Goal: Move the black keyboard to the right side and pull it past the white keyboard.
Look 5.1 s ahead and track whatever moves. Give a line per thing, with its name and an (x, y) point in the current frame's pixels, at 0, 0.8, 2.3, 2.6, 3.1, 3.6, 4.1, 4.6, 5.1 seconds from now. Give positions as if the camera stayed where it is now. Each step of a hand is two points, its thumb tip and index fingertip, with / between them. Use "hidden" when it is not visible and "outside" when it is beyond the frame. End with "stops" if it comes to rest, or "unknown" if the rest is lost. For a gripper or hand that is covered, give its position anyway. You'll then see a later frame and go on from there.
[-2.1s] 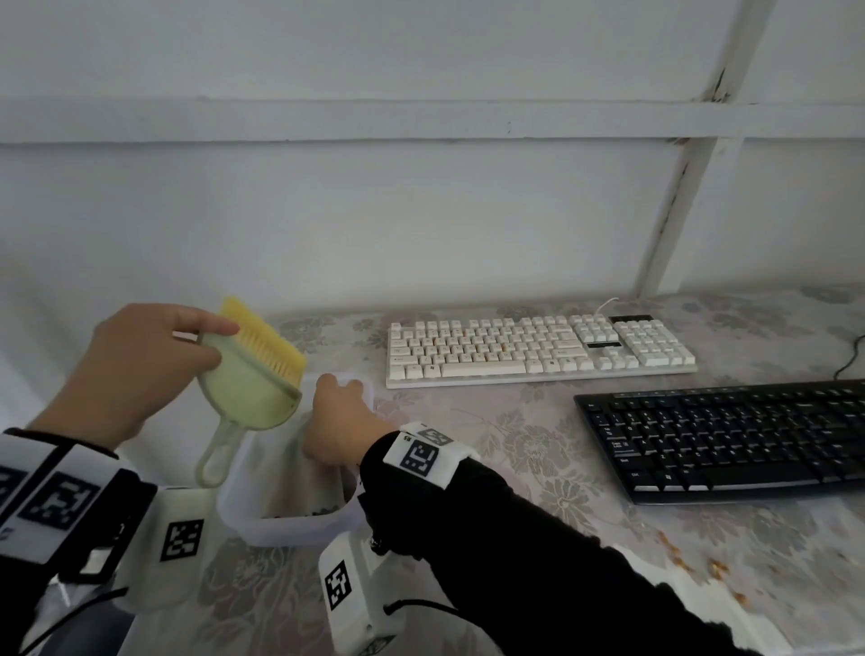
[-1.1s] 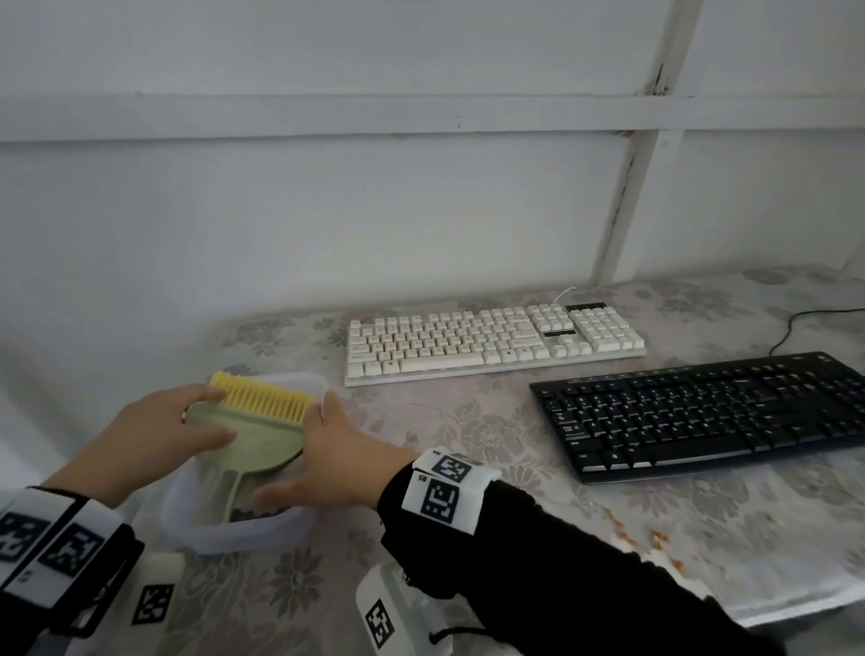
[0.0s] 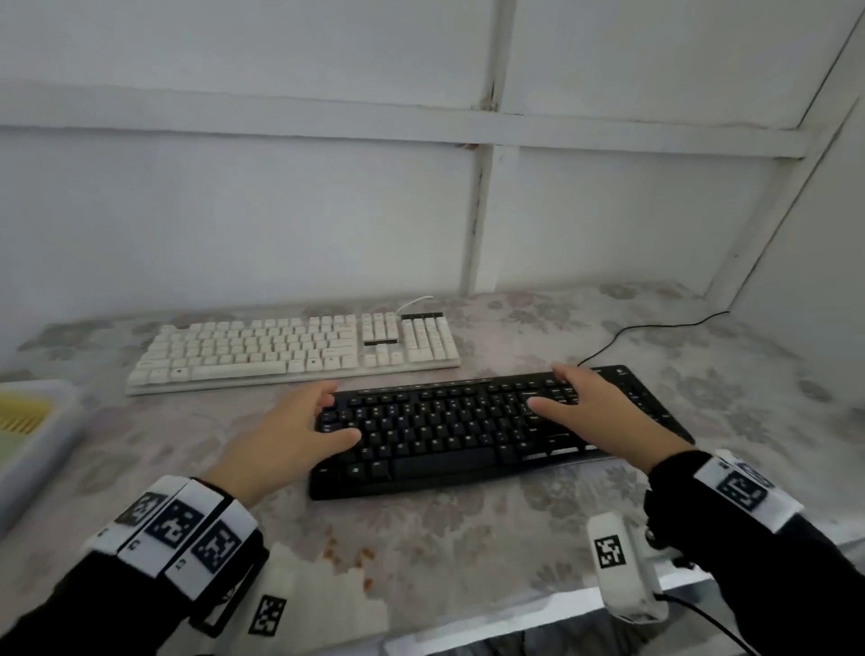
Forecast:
black keyboard: (489, 427) (476, 429) (599, 373) (593, 353) (587, 335) (589, 330) (607, 326) stops
left hand: (364, 426)/(342, 379) (368, 491)/(334, 415) (547, 409)/(509, 362) (543, 382)/(521, 342) (535, 358)/(510, 327) (524, 354)/(496, 319) (437, 387)/(415, 356) (272, 380)/(242, 346) (204, 386)/(166, 361)
right hand: (529, 400)/(550, 364) (628, 455)/(630, 413) (745, 387)/(728, 360) (721, 365)/(708, 340) (700, 347)/(694, 326) (674, 331)/(677, 313) (549, 361)/(546, 330) (437, 366)/(440, 343) (416, 365)/(433, 345)

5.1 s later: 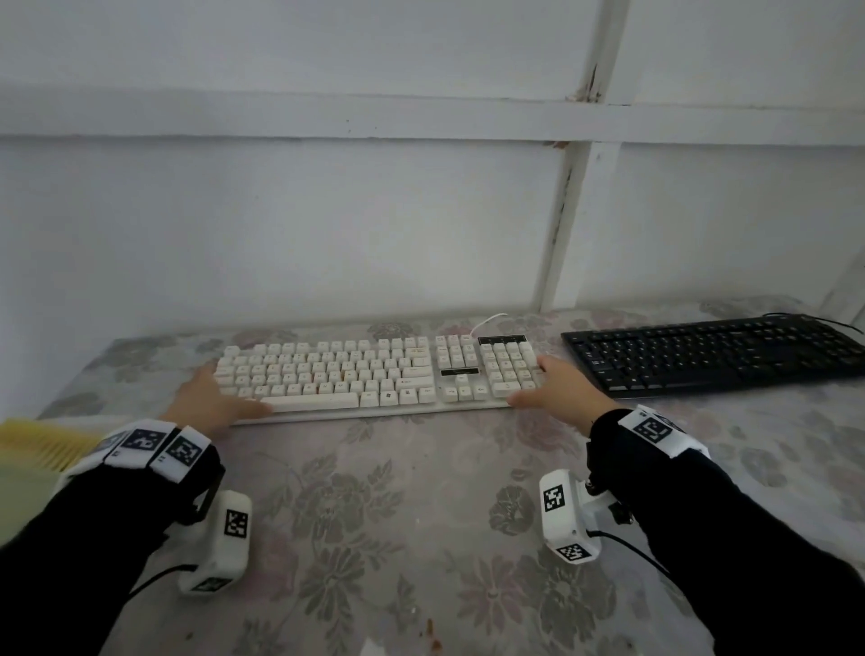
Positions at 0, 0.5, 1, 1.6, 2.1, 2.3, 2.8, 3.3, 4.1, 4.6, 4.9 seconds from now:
white keyboard: (378, 375) (378, 375) (378, 374) (377, 376) (395, 388) (405, 404) (435, 469) (503, 494) (509, 498) (532, 494) (532, 494)
left hand: (269, 416)/(228, 382) (263, 421)/(224, 392) (243, 419)/(201, 415) (263, 418)/(211, 406) (277, 432)/(224, 417) (275, 457)/(229, 430) (291, 559)/(264, 493) (356, 581)/(318, 547) (336, 593)/(319, 535) (207, 613)/(203, 538) outside
right hand: (504, 402)/(520, 376) (519, 405)/(515, 387) (522, 397)/(517, 381) (507, 403)/(515, 379) (537, 417)/(539, 391) (557, 433)/(561, 408) (621, 494)/(623, 464) (696, 542)/(693, 483) (708, 537)/(708, 483) (430, 466)/(443, 411) (114, 485)/(160, 428)

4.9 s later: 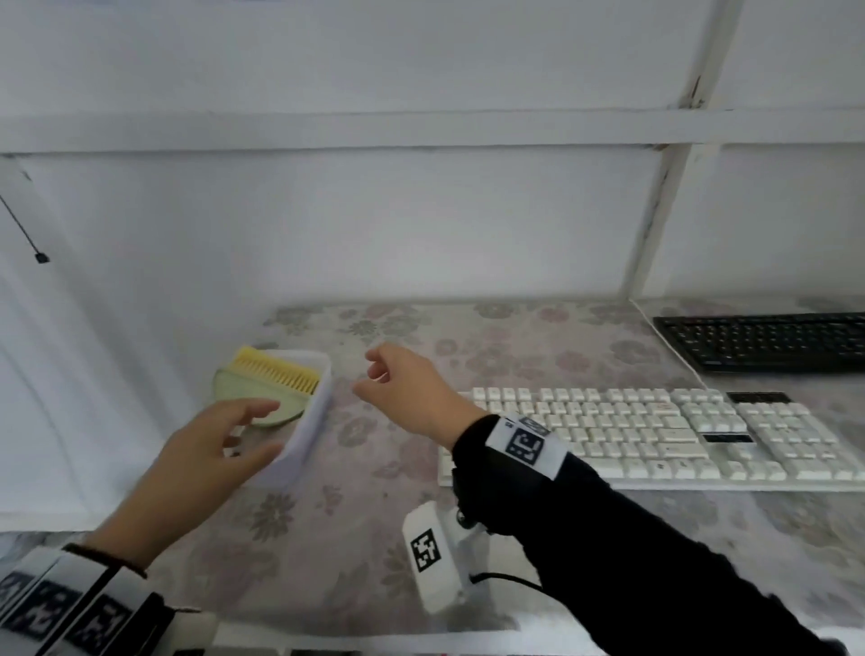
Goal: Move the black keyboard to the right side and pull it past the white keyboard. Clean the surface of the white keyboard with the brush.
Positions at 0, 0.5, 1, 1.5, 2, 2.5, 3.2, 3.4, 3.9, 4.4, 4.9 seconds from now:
green hand brush with yellow bristles: (264, 387) (246, 386) (242, 378) (375, 313) (708, 365) (803, 407) (810, 406) (820, 410) outside outside outside
white keyboard: (649, 437) (649, 437) (649, 437) (649, 437) (604, 440) (624, 439) (615, 430) stops
left hand: (281, 440)/(287, 407) (222, 453)/(203, 404) (235, 452)/(209, 405) (333, 418)/(308, 361) (490, 489)/(473, 426) (508, 505)/(479, 433) (494, 500)/(456, 403) (494, 499)/(452, 397) stops
right hand: (351, 379)/(364, 352) (244, 435)/(218, 402) (249, 407)/(236, 401) (386, 307)/(379, 288) (747, 342)/(761, 327) (844, 388)/(852, 373) (854, 388)/(864, 372) outside outside outside outside

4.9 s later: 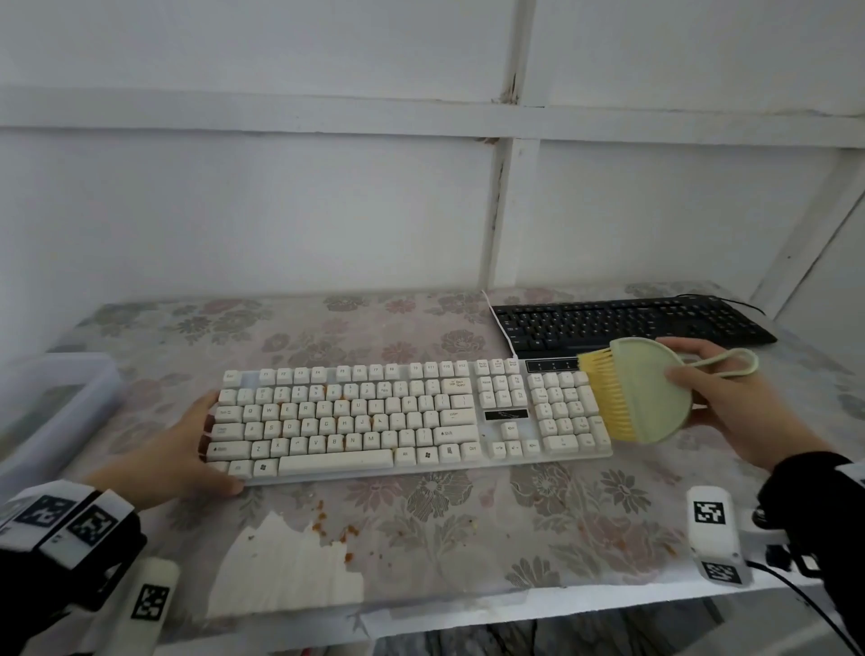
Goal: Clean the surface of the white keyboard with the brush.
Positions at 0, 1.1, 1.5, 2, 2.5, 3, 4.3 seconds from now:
green hand brush with yellow bristles: (645, 390) (651, 416) (607, 354) (624, 383) (635, 424) (629, 433) (616, 410)
right hand: (667, 375)/(652, 351) (670, 391)/(647, 370) (628, 330)/(612, 307) (632, 346)/(617, 330) (628, 384)/(614, 372) (627, 393)/(614, 385) (619, 367)/(600, 352)

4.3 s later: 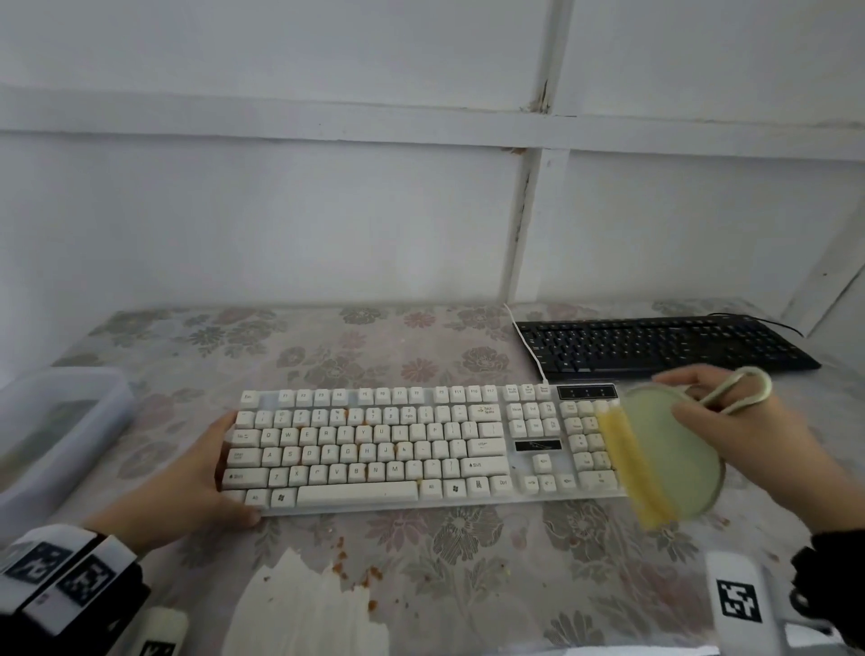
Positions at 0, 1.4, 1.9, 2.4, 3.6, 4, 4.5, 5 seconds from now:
green hand brush with yellow bristles: (665, 450) (623, 424) (625, 416) (599, 399) (599, 442) (607, 407) (619, 481) (588, 463)
right hand: (667, 402)/(648, 387) (636, 393)/(620, 375) (637, 383)/(621, 363) (613, 364)/(599, 341) (602, 408)/(592, 397) (621, 367)/(609, 350) (608, 424)/(598, 417) (588, 424)/(579, 414)

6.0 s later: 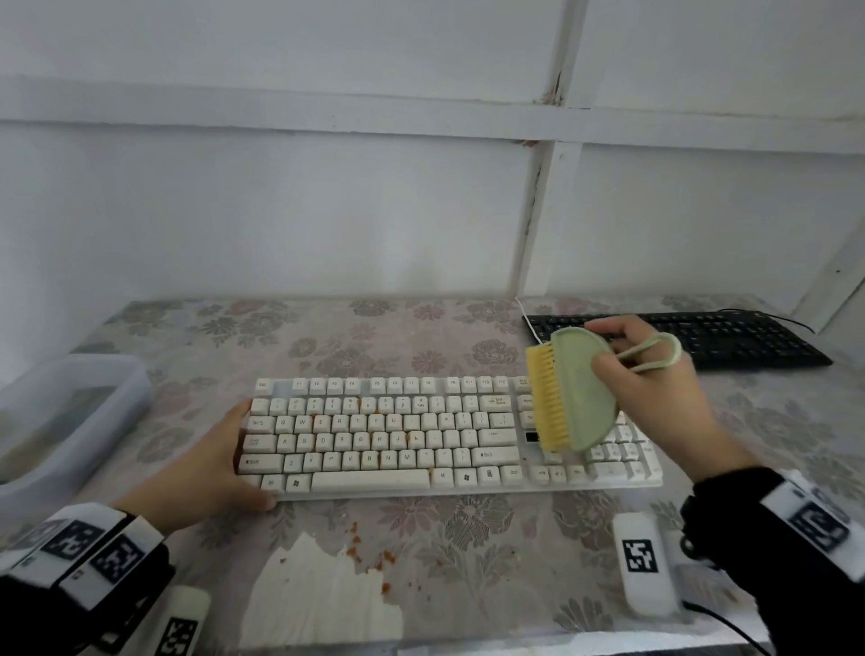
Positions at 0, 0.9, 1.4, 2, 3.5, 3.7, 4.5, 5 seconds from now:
green hand brush with yellow bristles: (577, 390) (574, 403) (578, 399) (564, 397) (560, 471) (565, 411) (539, 396) (542, 447)
right hand: (595, 358)/(580, 333) (585, 374)/(573, 359) (594, 367)/(580, 348) (581, 362)/(568, 345) (560, 423)/(552, 417) (578, 363)/(567, 351) (551, 346)/(542, 338) (542, 385)/(536, 383)

